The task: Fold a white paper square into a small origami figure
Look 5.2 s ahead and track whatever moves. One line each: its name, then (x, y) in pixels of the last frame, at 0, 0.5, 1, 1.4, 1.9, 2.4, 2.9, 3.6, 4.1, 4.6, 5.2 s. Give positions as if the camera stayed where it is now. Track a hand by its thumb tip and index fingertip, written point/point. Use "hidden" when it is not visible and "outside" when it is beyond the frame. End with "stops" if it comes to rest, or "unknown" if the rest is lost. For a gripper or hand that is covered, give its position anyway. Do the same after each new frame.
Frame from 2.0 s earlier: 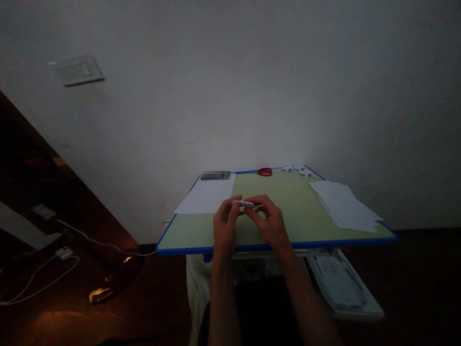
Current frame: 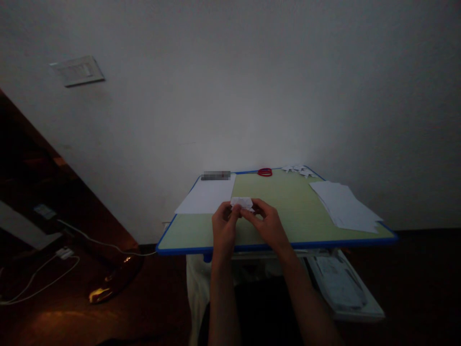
left hand: (241, 205)/(240, 206) (241, 206)/(238, 206) (240, 205)/(241, 210) (241, 206)/(241, 212) (239, 205)/(240, 212) (243, 207)/(241, 208) (237, 204)/(240, 211) (240, 203)/(244, 209) (243, 206)/(243, 214) stops
right hand: (240, 210)/(241, 206) (244, 207)/(243, 207) (245, 207)/(246, 212) (246, 207)/(247, 209) (242, 210)/(244, 209) (246, 206)/(246, 206) (246, 206)/(247, 208) (248, 205)/(250, 211) (248, 204)/(250, 208) (247, 205)/(250, 210) (246, 206)/(249, 211)

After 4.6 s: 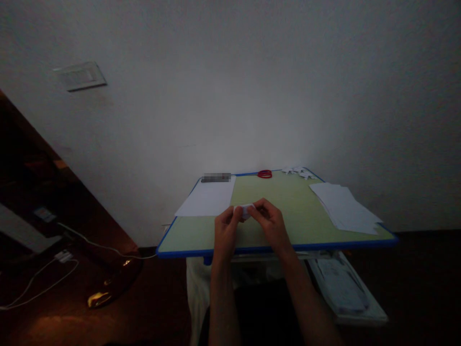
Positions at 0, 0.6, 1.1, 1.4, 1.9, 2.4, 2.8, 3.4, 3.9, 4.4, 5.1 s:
folded white origami paper: (246, 211) (243, 212) (246, 212) (246, 213) (238, 205) (239, 207) (241, 207) (238, 211) (245, 214) (250, 230) (254, 227)
left hand: (242, 207)/(245, 218) (238, 207)/(242, 219) (245, 209)/(247, 218) (243, 209)/(245, 219) (244, 207)/(238, 200) (244, 207)/(238, 198) (243, 207)/(239, 197) (244, 212)/(242, 206) (249, 218)/(251, 206) (248, 237)/(253, 228) (249, 239)/(256, 232)
right hand: (247, 207)/(250, 212) (246, 208)/(249, 213) (248, 207)/(249, 211) (247, 208)/(248, 212) (247, 207)/(248, 195) (244, 211)/(241, 203) (247, 209)/(244, 203) (247, 210)/(240, 208) (253, 210)/(248, 208) (258, 234)/(251, 231) (264, 237)/(258, 234)

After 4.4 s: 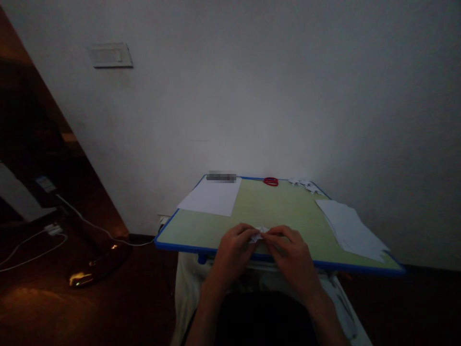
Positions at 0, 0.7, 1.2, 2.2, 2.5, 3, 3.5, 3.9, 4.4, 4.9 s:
folded white origami paper: (259, 235) (264, 232) (265, 238) (263, 243) (263, 243) (264, 243) (264, 241) stops
left hand: (255, 242)/(262, 233) (258, 244)/(265, 238) (259, 230)/(263, 225) (257, 239)/(256, 247) (258, 240)/(258, 246) (250, 237)/(259, 243) (254, 233)/(260, 235) (253, 231)/(258, 234) (255, 232)/(256, 233) (259, 233)/(246, 230)
right hand: (267, 240)/(260, 235) (273, 245)/(267, 240) (270, 228)/(264, 228) (272, 239)/(271, 246) (273, 239)/(268, 244) (274, 238)/(267, 241) (272, 235)/(266, 238) (274, 234)/(268, 236) (269, 234)/(270, 229) (268, 235)/(273, 230)

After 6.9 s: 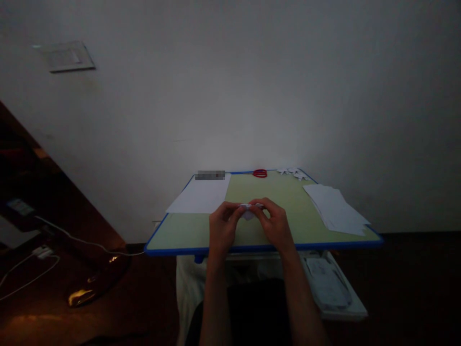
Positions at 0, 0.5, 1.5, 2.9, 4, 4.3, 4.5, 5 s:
folded white origami paper: (248, 210) (249, 211) (245, 192) (243, 179) stops
left hand: (244, 208)/(242, 209) (246, 207)/(242, 210) (243, 191)/(238, 189) (242, 177)/(242, 180) stops
right hand: (250, 205)/(247, 207) (251, 206)/(249, 207) (249, 189)/(247, 188) (246, 178)/(246, 177) (248, 176)/(248, 179) (244, 182)/(243, 174) (244, 180)/(242, 179) (248, 178)/(247, 177)

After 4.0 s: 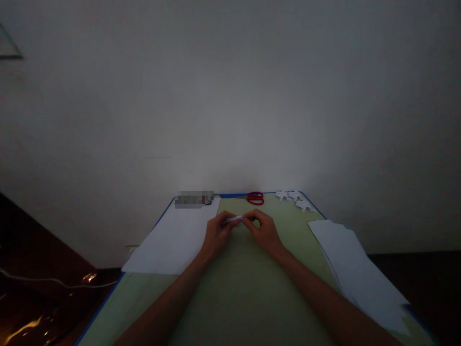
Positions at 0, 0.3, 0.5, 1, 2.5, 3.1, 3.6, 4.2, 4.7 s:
right hand: (242, 217)/(243, 219) (237, 225)/(236, 212) (237, 223)/(234, 219) (243, 218)/(241, 215) (242, 221)/(235, 218) (242, 220)/(235, 216) (241, 220)/(237, 216) (239, 222)/(234, 221) (239, 221)/(238, 220)

